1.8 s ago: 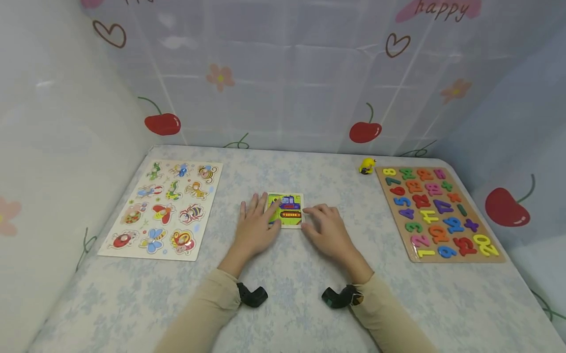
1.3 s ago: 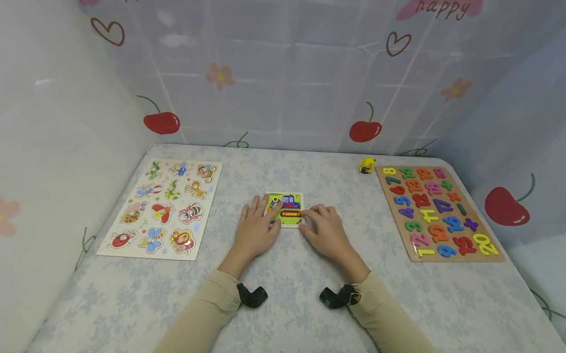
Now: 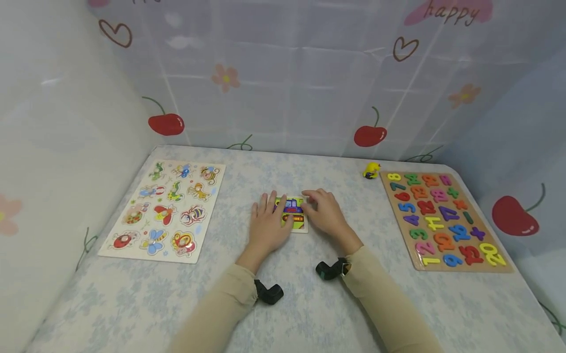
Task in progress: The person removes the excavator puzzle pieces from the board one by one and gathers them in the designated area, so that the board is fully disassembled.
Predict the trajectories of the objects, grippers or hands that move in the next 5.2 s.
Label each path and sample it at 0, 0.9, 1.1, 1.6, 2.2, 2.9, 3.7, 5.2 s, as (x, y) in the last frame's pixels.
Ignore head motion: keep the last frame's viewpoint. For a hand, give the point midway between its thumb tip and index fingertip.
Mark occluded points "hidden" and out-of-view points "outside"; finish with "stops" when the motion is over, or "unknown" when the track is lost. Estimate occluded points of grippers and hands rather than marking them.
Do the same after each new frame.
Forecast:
green and purple corner jigsaw piece: (301, 202) (301, 202) (301, 201) (317, 193) (350, 186) (354, 190) (351, 191) hidden
right hand: (304, 198) (300, 202) (300, 201) (318, 192) (352, 185) (357, 188) (356, 189) (332, 190)

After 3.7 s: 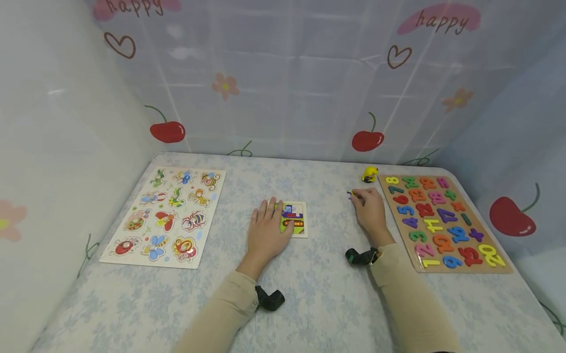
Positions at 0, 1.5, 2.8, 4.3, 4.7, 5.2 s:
jigsaw piece with blue excavator cab: (288, 208) (288, 208) (288, 208) (289, 208) (290, 205) (314, 193)
right hand: (355, 193) (332, 194) (290, 211) (293, 209) (292, 204) (319, 192)

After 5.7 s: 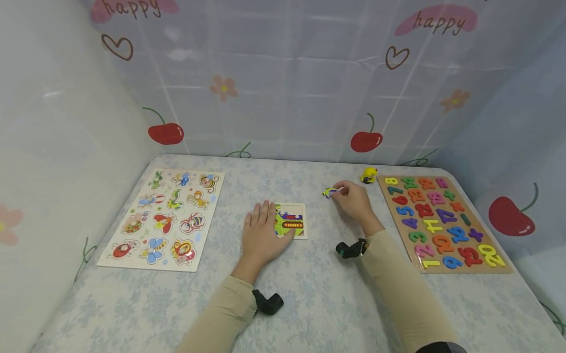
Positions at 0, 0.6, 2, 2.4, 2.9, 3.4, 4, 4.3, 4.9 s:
right hand: (336, 191) (338, 192) (282, 208) stops

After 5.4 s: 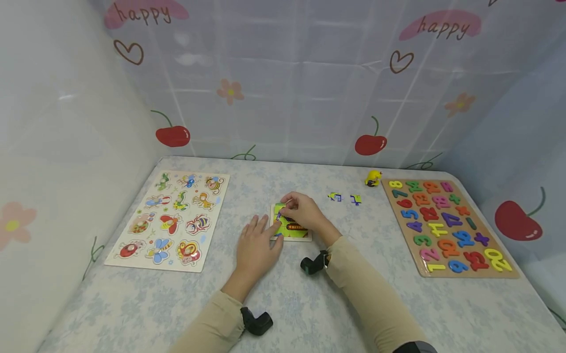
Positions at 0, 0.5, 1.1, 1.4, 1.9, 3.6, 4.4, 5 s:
green corner jigsaw piece with dark spot: (279, 209) (296, 197) (317, 192) stops
right hand: (283, 207) (299, 194) (320, 191) (320, 191) (314, 199) (305, 219) stops

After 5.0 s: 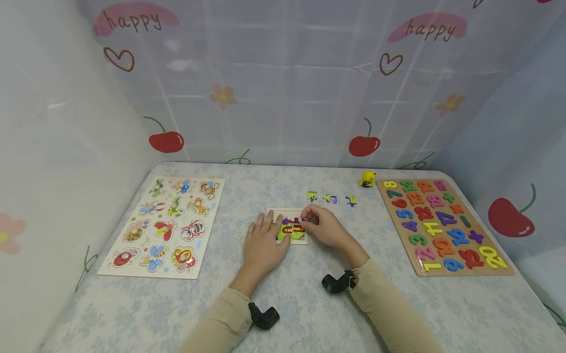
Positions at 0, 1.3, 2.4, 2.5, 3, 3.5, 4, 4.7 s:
purple and red jigsaw piece: (299, 222) (305, 217) (356, 218) stops
right hand: (303, 221) (311, 216) (362, 215) (362, 215) (360, 215) (339, 214) (313, 224) (301, 233)

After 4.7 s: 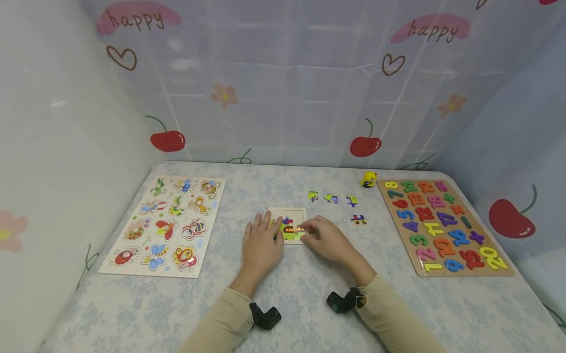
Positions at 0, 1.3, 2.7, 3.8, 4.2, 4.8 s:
green corner jigsaw piece with orange track: (300, 234) (356, 239) (362, 239) stops
right hand: (302, 233) (359, 233) (364, 236) (302, 219) (293, 217) (287, 221)

